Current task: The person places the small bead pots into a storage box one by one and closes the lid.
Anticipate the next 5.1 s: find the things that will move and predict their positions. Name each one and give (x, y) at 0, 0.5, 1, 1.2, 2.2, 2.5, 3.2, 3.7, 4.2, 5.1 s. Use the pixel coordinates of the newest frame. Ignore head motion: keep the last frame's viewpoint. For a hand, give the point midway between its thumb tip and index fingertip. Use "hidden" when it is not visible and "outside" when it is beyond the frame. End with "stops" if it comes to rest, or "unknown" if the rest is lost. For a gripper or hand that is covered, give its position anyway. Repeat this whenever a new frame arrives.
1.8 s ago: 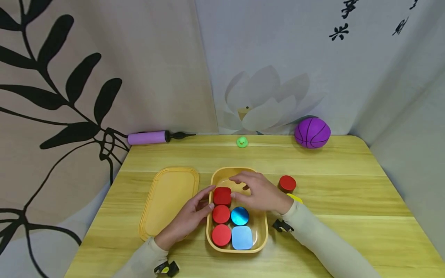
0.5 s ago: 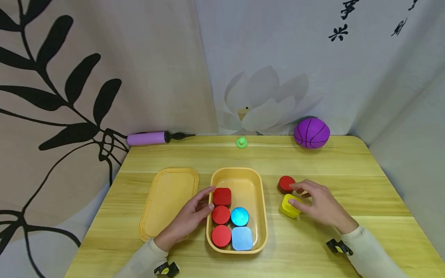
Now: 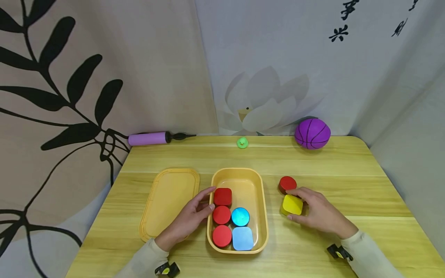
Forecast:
yellow square bead pot: (292, 205) (291, 205) (288, 198) (284, 193) (258, 181) (250, 182) (240, 196) stops
right hand: (283, 204) (282, 203) (280, 197) (276, 192) (250, 182) (242, 183) (232, 198) (232, 199) (237, 190) (272, 177)

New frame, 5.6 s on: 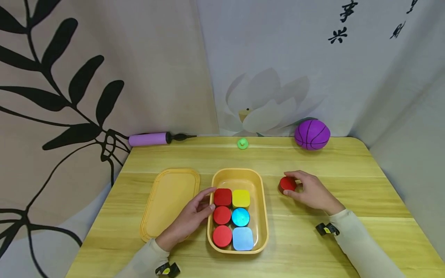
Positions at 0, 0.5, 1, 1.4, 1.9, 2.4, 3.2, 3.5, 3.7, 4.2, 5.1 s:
red round bead pot: (287, 185) (287, 185) (283, 179) (271, 175) (253, 170) (236, 177) (227, 181) stops
left hand: (212, 197) (211, 196) (211, 196) (211, 196) (211, 196) (211, 197) (211, 196) (211, 196) (211, 196) (206, 194) (167, 196)
right hand: (280, 183) (280, 184) (276, 178) (264, 174) (246, 171) (230, 177) (224, 183) (223, 183) (224, 183) (226, 184) (185, 210)

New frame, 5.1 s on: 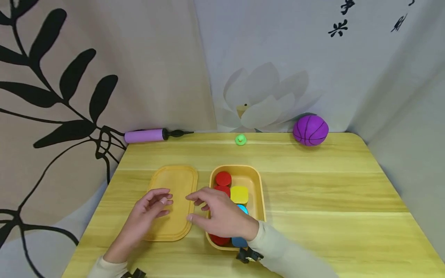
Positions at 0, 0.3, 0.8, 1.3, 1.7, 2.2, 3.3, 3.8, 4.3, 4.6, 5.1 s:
yellow storage box lid: (169, 202) (169, 202) (169, 202) (168, 202) (165, 200) (157, 194) (180, 187) (204, 183) (225, 159) (229, 150) (232, 167)
left hand: (165, 194) (148, 194) (137, 198) (138, 200) (133, 201) (124, 198) (146, 194) (169, 190) (198, 182) (202, 168) (199, 155)
right hand: (183, 208) (166, 213) (168, 204) (176, 202) (178, 200) (180, 194) (205, 178) (228, 154) (249, 131) (258, 135) (262, 175)

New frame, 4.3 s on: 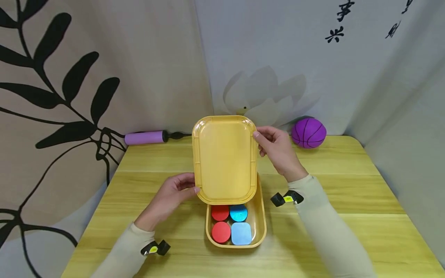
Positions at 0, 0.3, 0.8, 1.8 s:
yellow storage box lid: (225, 160) (229, 152) (232, 168) (235, 205)
left hand: (198, 183) (202, 170) (199, 157) (207, 181)
right hand: (249, 133) (258, 137) (261, 176) (258, 215)

